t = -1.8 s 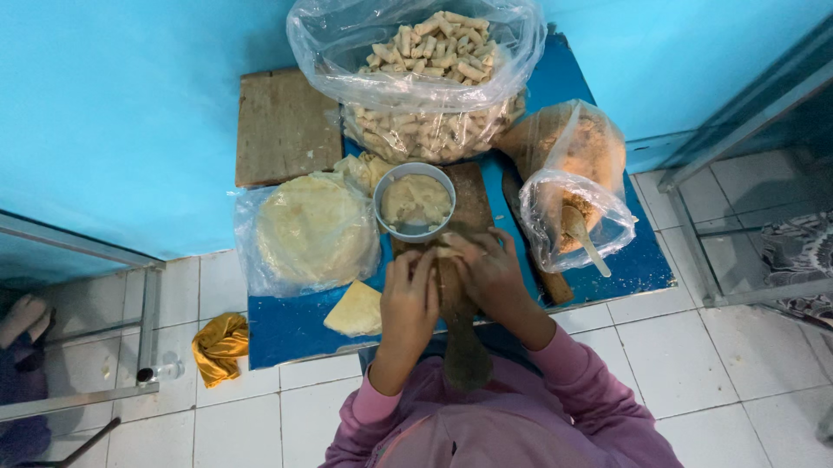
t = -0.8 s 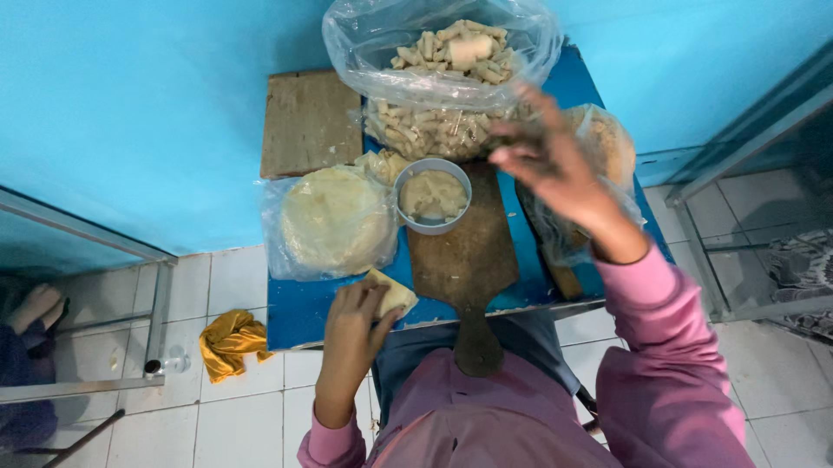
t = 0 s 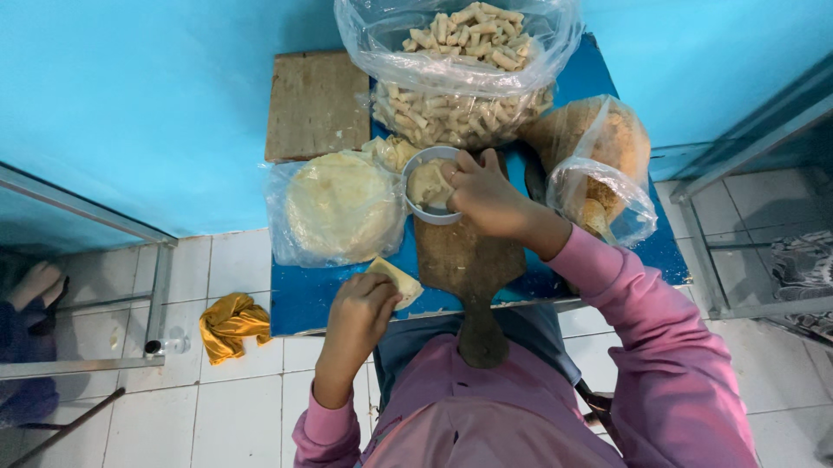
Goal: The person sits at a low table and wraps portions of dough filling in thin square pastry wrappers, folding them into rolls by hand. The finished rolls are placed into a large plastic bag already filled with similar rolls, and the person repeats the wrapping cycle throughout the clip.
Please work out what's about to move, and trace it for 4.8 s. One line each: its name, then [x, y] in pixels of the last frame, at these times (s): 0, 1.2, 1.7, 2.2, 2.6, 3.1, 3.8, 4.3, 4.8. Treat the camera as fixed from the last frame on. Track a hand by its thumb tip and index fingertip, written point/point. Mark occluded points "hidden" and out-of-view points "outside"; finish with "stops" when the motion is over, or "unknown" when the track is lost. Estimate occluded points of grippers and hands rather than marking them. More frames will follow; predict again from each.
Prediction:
left hand: [399, 297]/[395, 291] [381, 276]/[382, 271] [378, 273]/[376, 252] [377, 273]/[372, 253] [374, 275]/[371, 259] [371, 271]/[370, 266] [371, 270]/[372, 258] [374, 266]/[370, 257] [377, 277]/[375, 266]
right hand: [469, 218]/[461, 214] [452, 275]/[446, 237] [461, 306]/[459, 275] [461, 306]/[457, 274] [460, 305]/[456, 278] stops

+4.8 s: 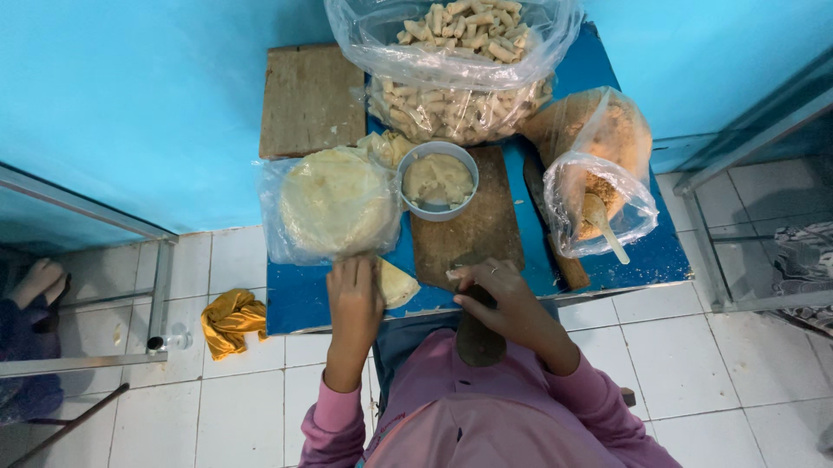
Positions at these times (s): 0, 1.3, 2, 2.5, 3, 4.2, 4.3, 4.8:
thin pastry wrapper for a roll: hidden [457, 278] [453, 277] [472, 257] [472, 241] [478, 250] stops
thin pastry wrapper for a roll: hidden hidden hidden [433, 269] [398, 278] [381, 278] stops
small stack of wedge-shaped pastry wrappers: [391, 283] [365, 283] [365, 283] [365, 283] [389, 286] [373, 286] stops
left hand: [374, 274]/[373, 263] [437, 286]/[420, 253] [460, 290]/[437, 253] [418, 278]/[401, 256] [385, 272]/[373, 259] [457, 261]/[449, 257] [458, 261]/[450, 256] [453, 256]/[448, 237]
right hand: [459, 301]/[456, 281] [483, 274]/[501, 227] [467, 291]/[487, 255] [511, 252]/[518, 228] [484, 260]/[488, 243] [511, 254]/[511, 232] [540, 244]/[544, 231] [613, 232]/[630, 220]

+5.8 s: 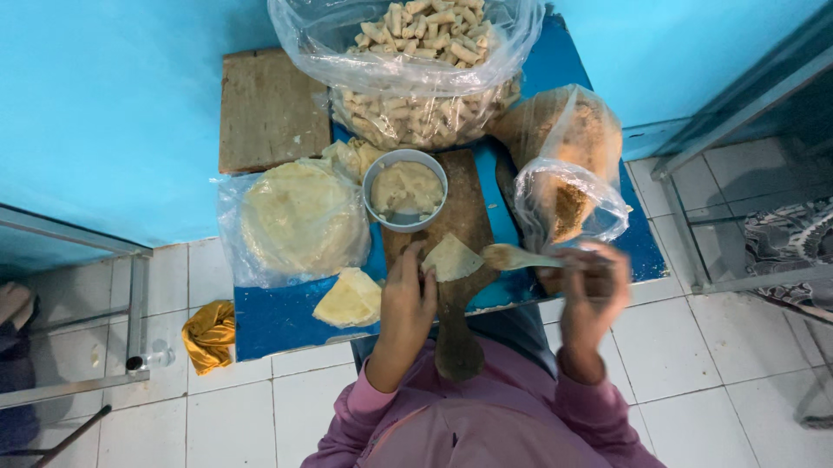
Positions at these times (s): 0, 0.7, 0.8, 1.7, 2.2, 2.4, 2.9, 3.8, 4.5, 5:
pale plastic spoon: [531, 259] [481, 255] [481, 255] [584, 220] stops
left hand: [430, 270]/[420, 243] [435, 263]/[429, 242] [436, 263]/[429, 243] [443, 275]/[447, 263] [443, 275]/[448, 261] [444, 277]/[447, 262] [446, 277]/[448, 265] [446, 280]/[451, 262] [447, 271]/[447, 258] [445, 267]/[447, 257]
right hand: [572, 260]/[586, 246] [515, 261]/[524, 250] [516, 257]/[526, 244] [477, 270]/[486, 238] [468, 261]/[484, 221] [464, 263]/[479, 230] [467, 280]/[471, 250] [461, 271]/[461, 242] [470, 267]/[457, 240] [458, 266]/[457, 244]

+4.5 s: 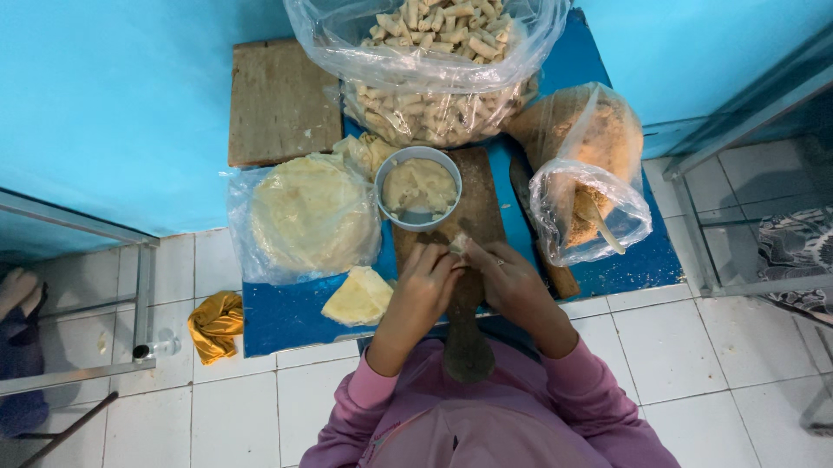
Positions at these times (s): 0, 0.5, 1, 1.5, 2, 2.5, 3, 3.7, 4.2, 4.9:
thin pastry wrapper for a roll: [362, 295] [362, 295] [362, 295] [362, 295] [385, 293] [385, 292] [392, 280] [454, 233] [465, 278] [463, 282]
small stack of wedge-shaped pastry wrappers: [357, 300] [357, 300] [357, 300] [357, 300] [377, 299] [378, 298] [344, 303] [354, 302] stops
left hand: [457, 271]/[457, 259] [455, 268]/[457, 258] [452, 256]/[455, 248] [448, 264]/[455, 236] [369, 281]/[370, 260] [370, 276]/[366, 265] [399, 289]/[389, 282] [433, 249]/[437, 236] [433, 311]/[439, 293] [430, 322]/[435, 300]
right hand: [480, 268]/[468, 241] [468, 267]/[468, 245] [469, 258]/[464, 223] [466, 254]/[463, 222] [466, 244]/[470, 210] [511, 145]/[541, 82] [402, 307]/[412, 260] [478, 238]/[473, 218] [466, 238]/[444, 215] [424, 218]/[404, 215]

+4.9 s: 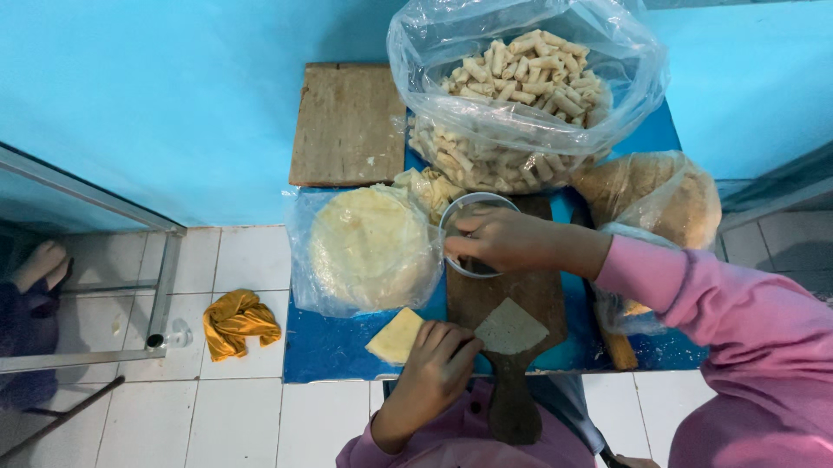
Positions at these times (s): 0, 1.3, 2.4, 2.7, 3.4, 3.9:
pale plastic spoon: [670, 295] [670, 295] [670, 295] [657, 291] [664, 295] [609, 332]
left hand: [469, 365]/[478, 343] [489, 338]/[478, 303] [480, 325]/[474, 318] [482, 323]/[475, 317] stops
right hand: [473, 257]/[454, 252] [512, 341]/[499, 294] [674, 309]/[695, 308] [638, 312]/[678, 298] [670, 297]/[707, 293] [642, 340]/[674, 317]

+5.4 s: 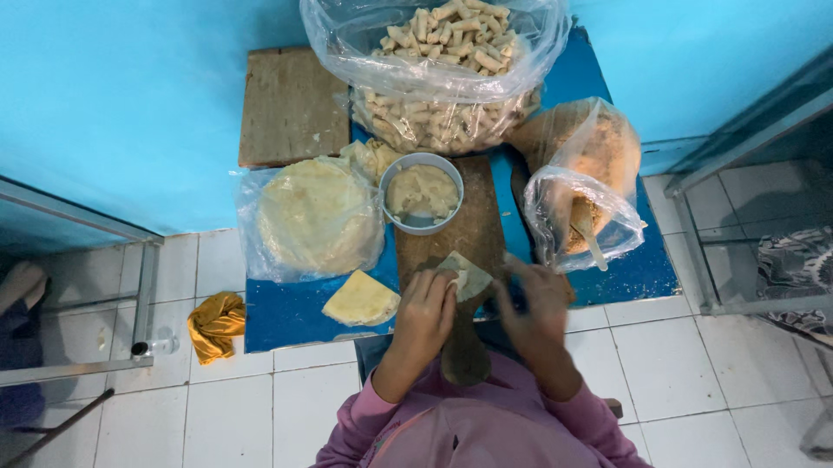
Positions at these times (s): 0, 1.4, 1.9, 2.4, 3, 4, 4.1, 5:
thin pastry wrapper for a roll: [462, 276] [454, 268] [456, 267] [454, 265] [454, 259] [469, 274] [494, 275] hidden
small stack of wedge-shaped pastry wrappers: [361, 302] [361, 302] [361, 302] [361, 302] [361, 302] [376, 295] stops
left hand: [452, 289]/[454, 276] [460, 309]/[456, 286] [448, 286]/[449, 278] [448, 290]/[450, 278] [446, 277]/[450, 265] [386, 309]/[378, 291] [395, 312]/[385, 296] [379, 299]/[373, 288]
right hand: [497, 284]/[510, 258] [468, 292]/[464, 272] [470, 284]/[466, 257] [465, 285]/[461, 261] [463, 278]/[455, 250] [476, 284]/[456, 234] [503, 283]/[469, 231] [442, 239]/[440, 226]

